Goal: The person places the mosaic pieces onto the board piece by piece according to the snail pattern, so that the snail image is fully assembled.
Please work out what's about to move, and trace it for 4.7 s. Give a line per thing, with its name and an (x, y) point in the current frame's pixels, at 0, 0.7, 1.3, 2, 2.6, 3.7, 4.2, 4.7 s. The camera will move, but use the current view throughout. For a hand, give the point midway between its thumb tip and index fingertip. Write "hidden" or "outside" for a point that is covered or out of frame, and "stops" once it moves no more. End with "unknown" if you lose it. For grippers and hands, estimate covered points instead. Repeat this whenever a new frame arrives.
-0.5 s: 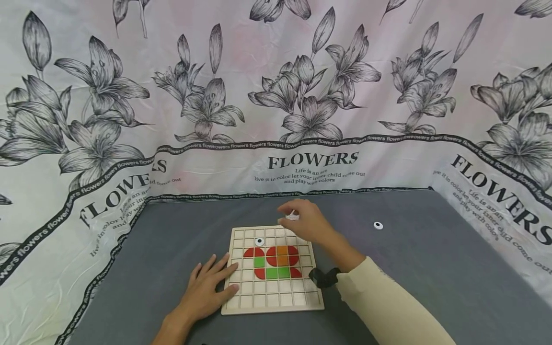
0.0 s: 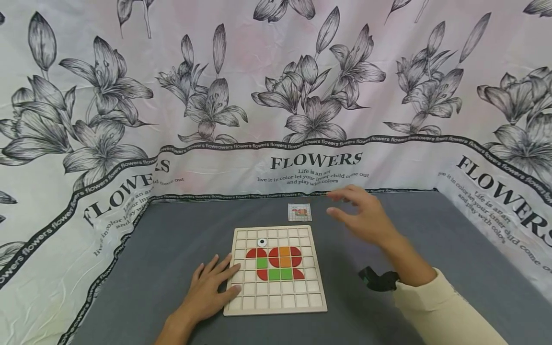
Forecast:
round white eye piece with black pupil: (381, 227) (381, 227) (381, 227) (383, 229) (382, 217) (326, 222) (283, 224) (258, 228)
right hand: (331, 203) (383, 199) (384, 222) (383, 229) (382, 217) (327, 224) (283, 226) (259, 228)

